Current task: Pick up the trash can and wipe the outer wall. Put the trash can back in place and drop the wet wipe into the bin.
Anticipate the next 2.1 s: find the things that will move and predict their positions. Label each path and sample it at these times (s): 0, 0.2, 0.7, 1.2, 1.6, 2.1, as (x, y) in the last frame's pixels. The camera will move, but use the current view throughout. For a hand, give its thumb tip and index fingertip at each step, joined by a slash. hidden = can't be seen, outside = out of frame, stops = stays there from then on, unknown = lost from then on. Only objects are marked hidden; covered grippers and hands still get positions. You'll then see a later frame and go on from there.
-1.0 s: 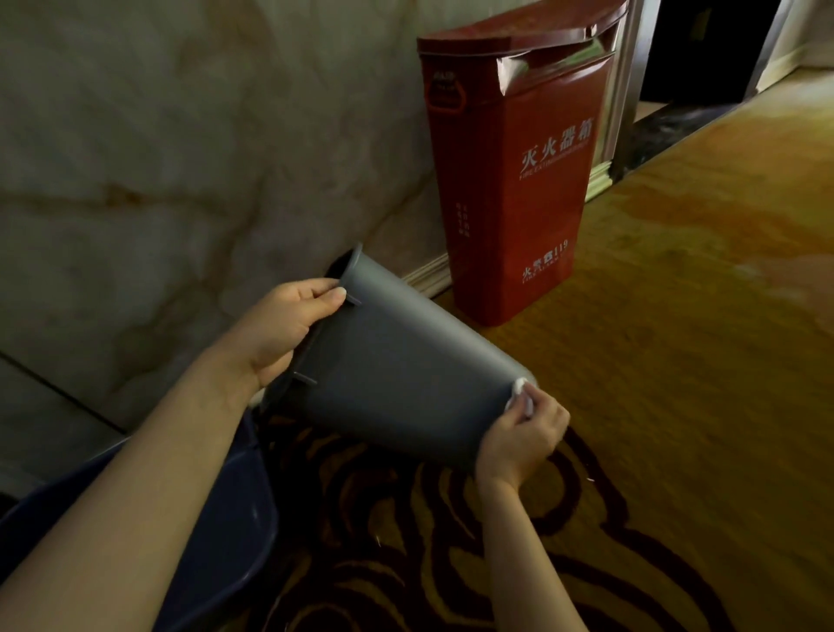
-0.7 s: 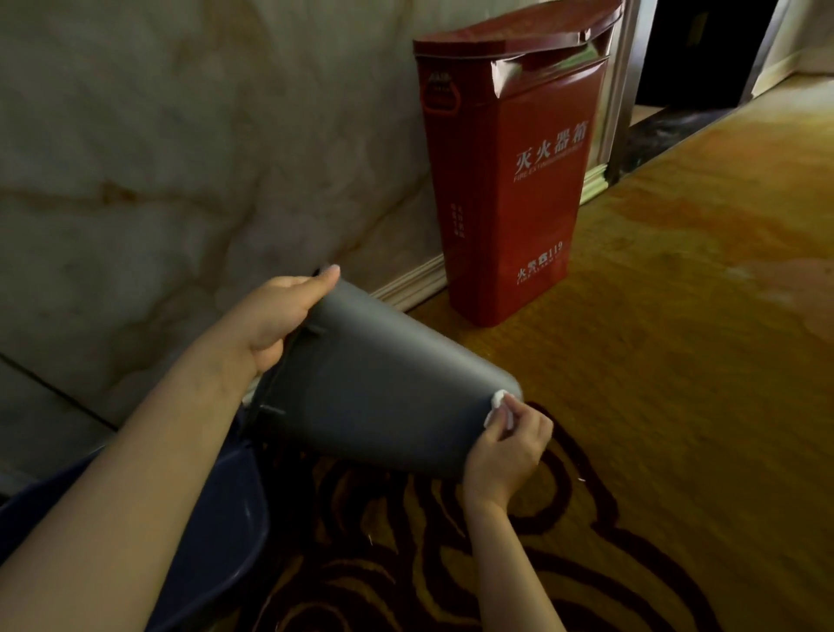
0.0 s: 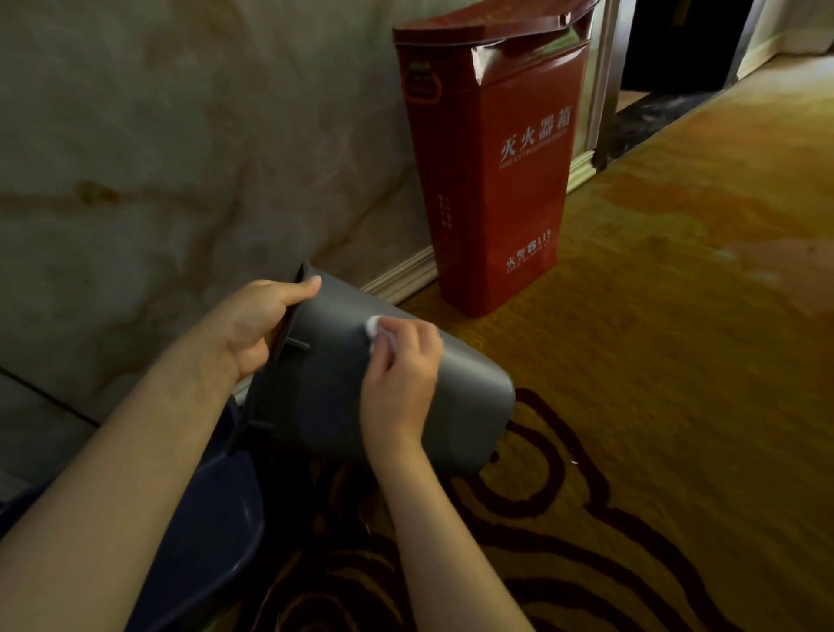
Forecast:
gray plastic trash can: (369, 378) (364, 376) (372, 380) (352, 341) (322, 342) (312, 323)
white wet wipe: (374, 327) (483, 384) (506, 421) (460, 363) (390, 326) (297, 304)
left hand: (325, 282)/(338, 298) (323, 288)/(337, 302) (335, 300)/(341, 320) (319, 328)/(319, 337) (269, 365)/(275, 371) (284, 380)/(300, 367)
right hand: (383, 331)/(376, 320) (489, 381)/(490, 371) (510, 415)/(507, 416) (465, 348)/(467, 340) (395, 317)/(392, 303) (300, 292)/(289, 298)

